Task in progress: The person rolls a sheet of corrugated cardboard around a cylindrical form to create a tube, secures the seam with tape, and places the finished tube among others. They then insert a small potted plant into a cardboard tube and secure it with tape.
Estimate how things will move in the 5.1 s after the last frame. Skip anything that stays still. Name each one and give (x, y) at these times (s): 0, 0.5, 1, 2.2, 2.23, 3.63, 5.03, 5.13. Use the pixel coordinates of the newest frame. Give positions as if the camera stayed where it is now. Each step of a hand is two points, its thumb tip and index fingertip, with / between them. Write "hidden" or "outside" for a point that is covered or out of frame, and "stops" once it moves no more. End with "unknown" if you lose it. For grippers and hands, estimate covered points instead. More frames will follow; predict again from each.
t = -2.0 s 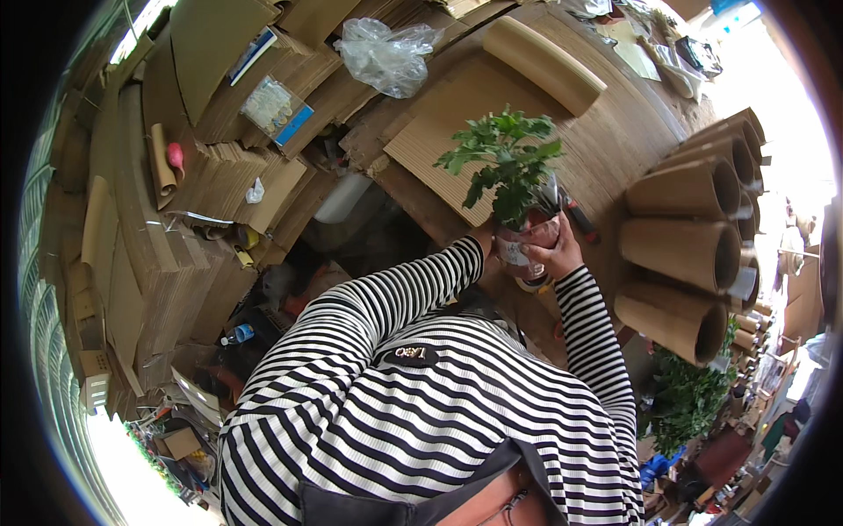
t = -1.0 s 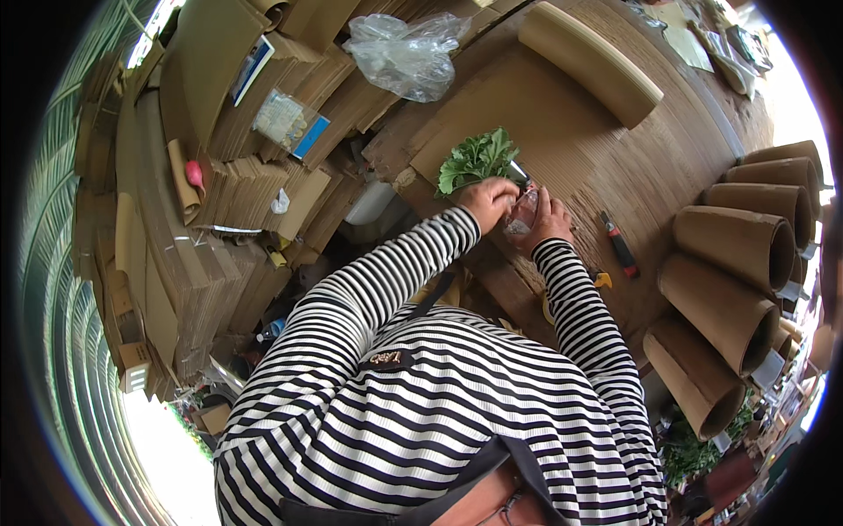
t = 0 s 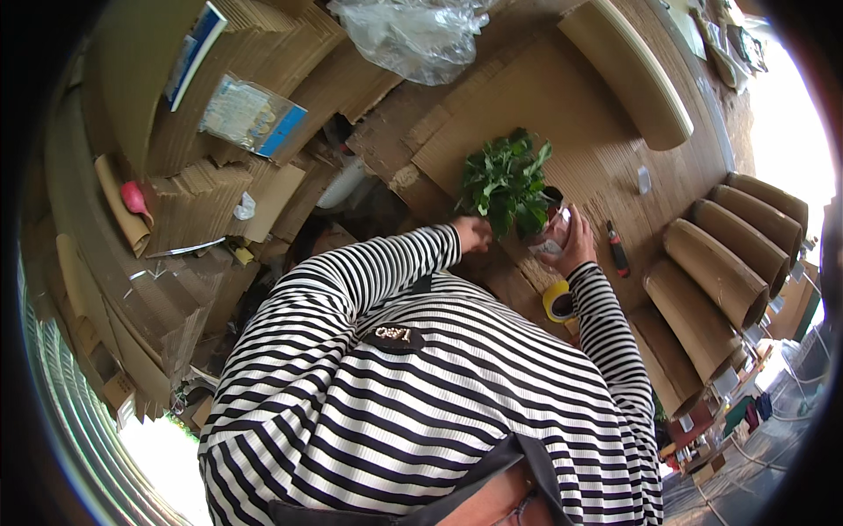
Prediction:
leafy plant in plastic-wrapped pot: (533, 210) (538, 198) (539, 196) (519, 211) (521, 211) (520, 218) (563, 212) (566, 208)
curled corrugated cardboard sheet: (553, 118) (553, 118) (554, 120) (547, 162) (551, 161) (538, 145) (545, 148) (546, 143)
left hand: (488, 238)/(490, 229) (480, 182)/(486, 178) (508, 221)/(505, 215) (518, 229)/(511, 229) (517, 228)/(511, 228) (493, 212)/(521, 193) (536, 233)/(571, 217) (539, 227)/(574, 210)
right hand: (541, 256)/(574, 205) (549, 241)/(575, 189) (552, 236)/(575, 182) (527, 250)/(550, 194) (527, 250)/(551, 195) (518, 259)/(548, 224) (553, 242)/(559, 186) (558, 239)/(557, 187)

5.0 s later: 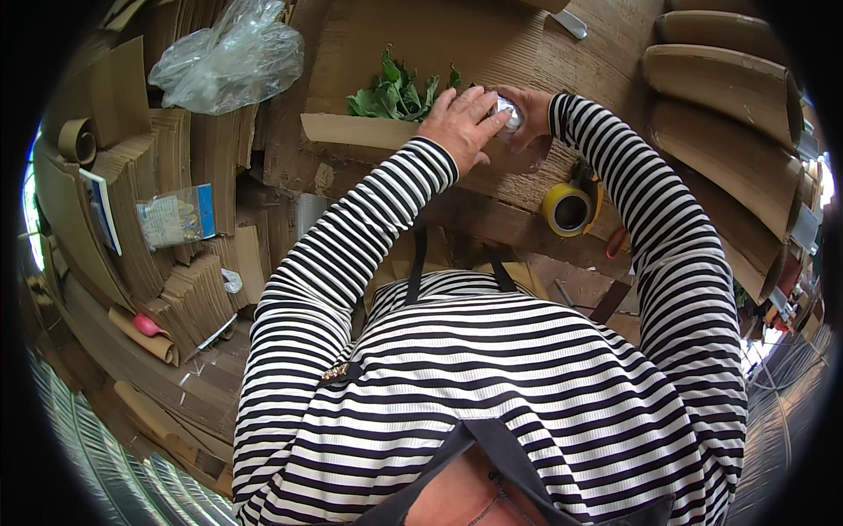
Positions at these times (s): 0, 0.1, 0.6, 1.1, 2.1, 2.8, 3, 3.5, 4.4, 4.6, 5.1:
leafy plant in plastic-wrapped pot: (501, 113) (500, 107) (493, 111) (493, 115) (487, 114) (505, 91) (512, 90) (530, 87) hidden hidden (536, 76)
curled corrugated cardboard sheet: (428, 63) (426, 58) (434, 58) (437, 60) (423, 54) (454, 51) (456, 46) (436, 33) (451, 30) (442, 12) (448, 1)
left hand: (481, 153)/(505, 112) (481, 146)/(504, 104) (477, 146)/(490, 113) (468, 139)/(470, 130) (469, 107)/(462, 104) (452, 66)/(436, 68) (451, 50)/(436, 50) (487, 124)/(510, 77) (452, 46)/(443, 39) (501, 83)/(505, 39) (496, 82)/(508, 35)
right hand: (512, 152)/(487, 90) (512, 146)/(485, 91) (524, 175)/(531, 93) (525, 162)/(528, 95) (502, 175)/(509, 120) (521, 159)/(522, 87) (524, 151)/(521, 76) (507, 140)/(519, 86) (522, 113)/(526, 50) (522, 101)/(523, 45) (521, 93)/(519, 92)

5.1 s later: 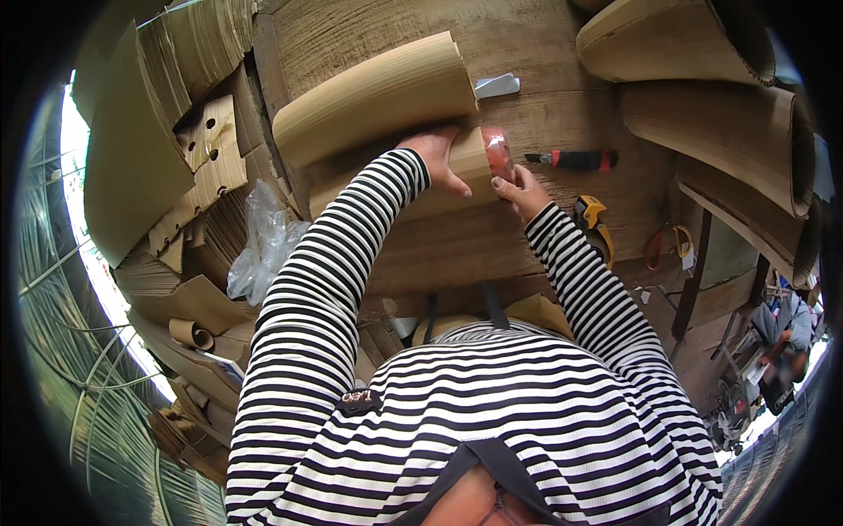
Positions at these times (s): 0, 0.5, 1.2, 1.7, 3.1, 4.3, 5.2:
leafy plant in plastic-wrapped pot: (497, 153) (504, 184) (504, 173) (504, 147) hidden (522, 210) (505, 142)
curled corrugated cardboard sheet: (389, 135) (398, 158) (389, 164) (384, 147) (408, 172) (419, 193) (396, 137)
left hand: (462, 194)/(452, 130) (476, 231)/(468, 162) (478, 225)/(469, 160) (472, 200)/(469, 139) (488, 231)/(494, 170) (487, 250)/(488, 182) (467, 188)/(461, 120)
right hand: (492, 181)/(497, 168) (488, 216)/(516, 158) (490, 212)/(476, 192) (484, 186)/(473, 148) (509, 218)/(499, 185) (513, 267)/(528, 214) (490, 163)/(513, 120)

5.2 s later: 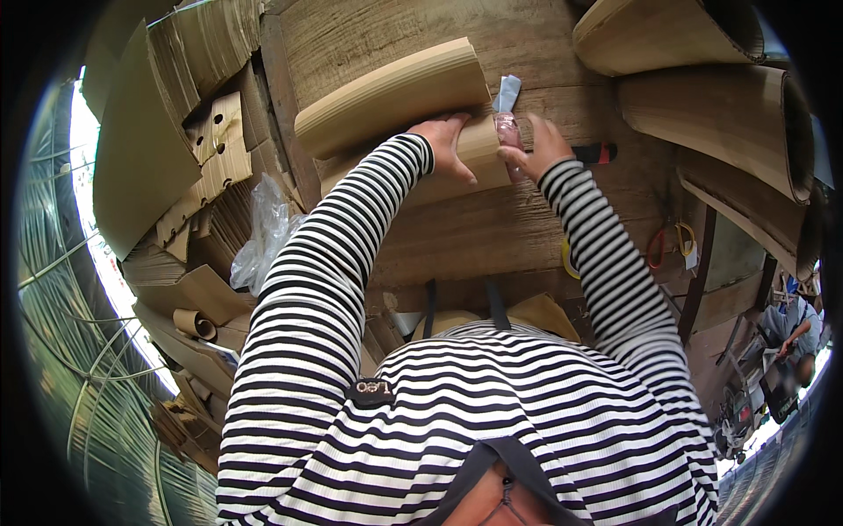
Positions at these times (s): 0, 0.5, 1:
leafy plant in plastic-wrapped pot: (508, 138) (526, 203) hidden
curled corrugated cardboard sheet: (402, 129) (423, 196) (432, 196)
left hand: (469, 181)/(466, 115) (488, 252)/(489, 187) (492, 259)/(487, 196)
right hand: (493, 158)/(519, 117) (512, 258)/(525, 199) (534, 231)/(519, 181)

